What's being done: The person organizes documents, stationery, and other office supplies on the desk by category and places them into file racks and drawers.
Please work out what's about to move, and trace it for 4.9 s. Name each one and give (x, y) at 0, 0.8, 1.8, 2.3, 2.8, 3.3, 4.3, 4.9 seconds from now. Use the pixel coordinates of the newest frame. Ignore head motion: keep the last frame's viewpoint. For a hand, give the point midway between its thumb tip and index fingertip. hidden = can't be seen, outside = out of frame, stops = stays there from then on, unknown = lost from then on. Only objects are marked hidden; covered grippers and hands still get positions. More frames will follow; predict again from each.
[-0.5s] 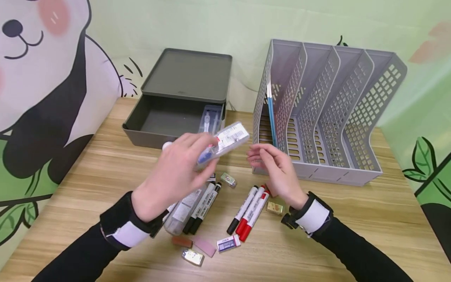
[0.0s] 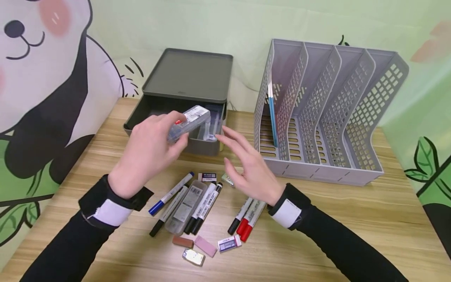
frosted plastic compass case: (186, 208) (186, 208) (186, 208) (186, 208) (186, 208) (191, 202) (200, 197) (206, 195)
left hand: (186, 129) (189, 118) (193, 121) (191, 123) (191, 151) (195, 186) (198, 196) (205, 189)
right hand: (220, 148) (216, 148) (217, 148) (222, 149) (237, 161) (233, 172) (231, 179) (234, 179)

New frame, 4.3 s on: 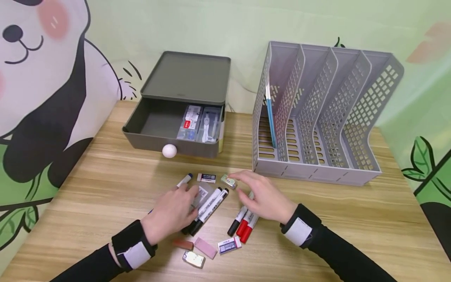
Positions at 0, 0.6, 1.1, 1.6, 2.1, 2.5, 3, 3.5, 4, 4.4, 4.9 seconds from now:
frosted plastic compass case: (199, 199) (205, 197) (207, 196) (210, 193) (218, 191) (222, 189) (224, 185) (220, 185) (218, 168) (198, 138) (180, 114)
left hand: (197, 197) (205, 190) (205, 190) (206, 189) (213, 188) (217, 185) (217, 177) (220, 176) (211, 164) (193, 136) (178, 116)
right hand: (230, 180) (233, 180) (236, 177) (233, 175) (231, 171) (234, 171) (240, 167) (239, 168) (248, 149) (236, 150) (216, 147)

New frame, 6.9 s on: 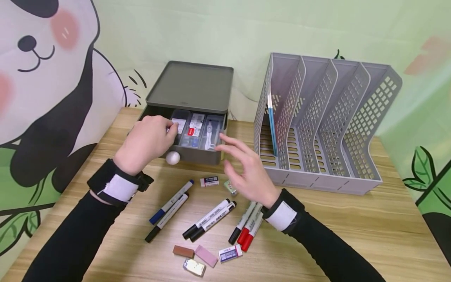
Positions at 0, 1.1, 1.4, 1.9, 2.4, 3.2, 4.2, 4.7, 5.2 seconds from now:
dark gray drawer with white knob: (178, 138) (176, 137) (176, 137) (179, 129) (185, 120) (187, 116) stops
pale pink drawer with yellow knob: hidden hidden hidden hidden (197, 138) (197, 138) (190, 135) (189, 135) (187, 141)
left hand: (174, 133) (179, 159) (180, 159) (184, 146) (190, 132) (192, 124) (191, 145) (190, 145) (186, 157)
right hand: (218, 153) (220, 104) (220, 104) (220, 104) (221, 104) (221, 105) (210, 112) stops

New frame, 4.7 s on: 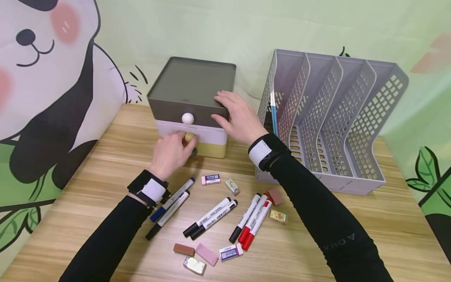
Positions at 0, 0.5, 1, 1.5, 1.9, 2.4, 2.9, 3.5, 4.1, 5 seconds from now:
pale pink drawer with yellow knob: (191, 132) (189, 139) (185, 147) stops
white marker with black cap: (208, 216) (208, 216) (208, 216) (208, 216) (208, 216) (208, 216) (208, 216) (220, 207) (219, 207) (209, 186)
left hand: (191, 143) (187, 155) (182, 170) (180, 173) (180, 175) (189, 193) (212, 213) (219, 212) (220, 214) (205, 188)
right hand: (212, 109) (212, 109) (212, 109) (212, 109) (212, 110) (232, 133) (240, 175) (244, 185) (247, 183) (251, 172)

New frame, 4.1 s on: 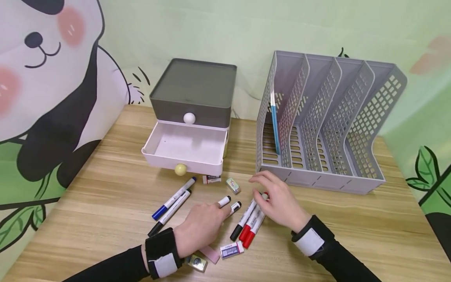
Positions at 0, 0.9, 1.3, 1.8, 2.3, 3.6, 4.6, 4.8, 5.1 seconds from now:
white marker with black cap: (220, 204) (210, 182) (200, 152) (207, 149) (214, 148) stops
white marker with black cap: (230, 210) (230, 210) (230, 210) (230, 210) (230, 210) (230, 210) (230, 210) (230, 210) (210, 211)
left hand: (221, 213) (207, 187) (198, 158) (208, 148) (216, 145) (209, 145) (207, 189) (209, 194) (209, 199)
right hand: (247, 182) (251, 171) (233, 167) (223, 168) (223, 168) (231, 171) (238, 187) stops

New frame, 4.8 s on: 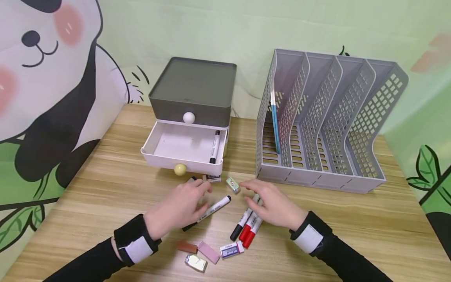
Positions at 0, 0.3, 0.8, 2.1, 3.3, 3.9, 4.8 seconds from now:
white marker with black cap: (208, 213) (210, 211) (211, 210) (223, 202) (202, 164) (198, 150) (208, 143)
left hand: (209, 193) (209, 199) (207, 205) (223, 199) (203, 165) (200, 149) (207, 141)
right hand: (238, 187) (238, 188) (238, 188) (236, 181) (227, 160) (218, 165) (218, 166)

